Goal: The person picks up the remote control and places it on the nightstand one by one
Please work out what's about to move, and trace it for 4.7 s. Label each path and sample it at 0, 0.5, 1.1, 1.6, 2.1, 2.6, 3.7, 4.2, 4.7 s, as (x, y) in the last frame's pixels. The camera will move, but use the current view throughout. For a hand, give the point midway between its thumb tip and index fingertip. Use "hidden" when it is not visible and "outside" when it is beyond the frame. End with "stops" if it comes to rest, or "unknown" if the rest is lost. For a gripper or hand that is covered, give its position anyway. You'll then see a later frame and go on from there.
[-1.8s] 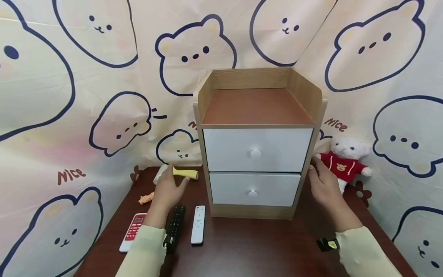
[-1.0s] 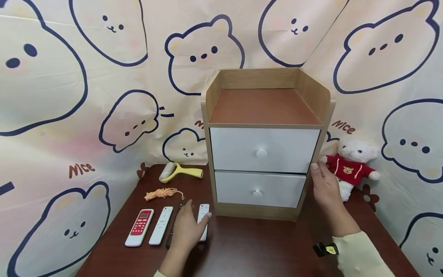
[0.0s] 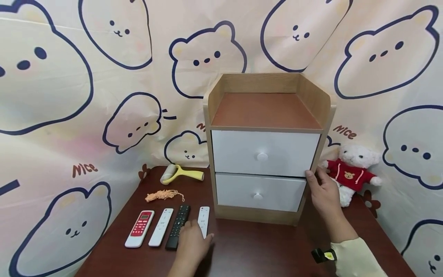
slim white remote control: (203, 223) (203, 223) (203, 223) (200, 217) (187, 198) (214, 153) (262, 107) (284, 110) (300, 112)
left hand: (200, 230) (198, 234) (197, 237) (191, 225) (178, 212) (200, 172) (257, 115) (281, 117) (298, 117)

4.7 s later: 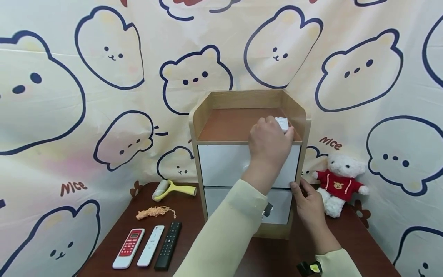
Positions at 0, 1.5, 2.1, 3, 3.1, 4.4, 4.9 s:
left hand: (278, 129) (278, 135) (196, 204) (156, 251) (156, 252) (162, 262) (161, 257)

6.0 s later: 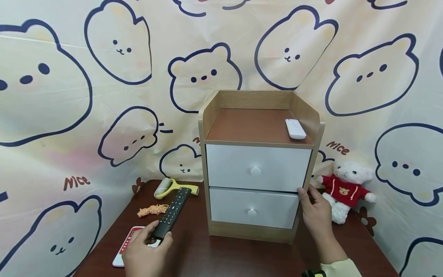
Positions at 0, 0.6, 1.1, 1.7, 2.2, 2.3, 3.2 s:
black remote control: (171, 214) (212, 172) (257, 127) (265, 123) (271, 124) stops
left hand: (160, 228) (195, 190) (243, 139) (257, 129) (266, 131) (268, 131) (272, 133)

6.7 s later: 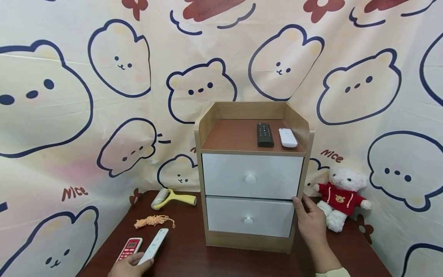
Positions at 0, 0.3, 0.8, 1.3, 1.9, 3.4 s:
slim white remote control: (153, 247) (159, 232) (196, 188) (238, 136) (242, 135) (246, 134)
left hand: (144, 259) (152, 241) (186, 200) (228, 147) (236, 140) (243, 144)

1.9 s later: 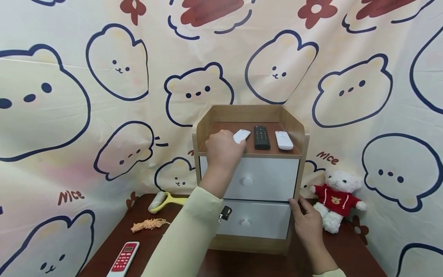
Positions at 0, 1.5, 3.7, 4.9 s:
red and white remote control: (123, 262) (123, 262) hidden (198, 161)

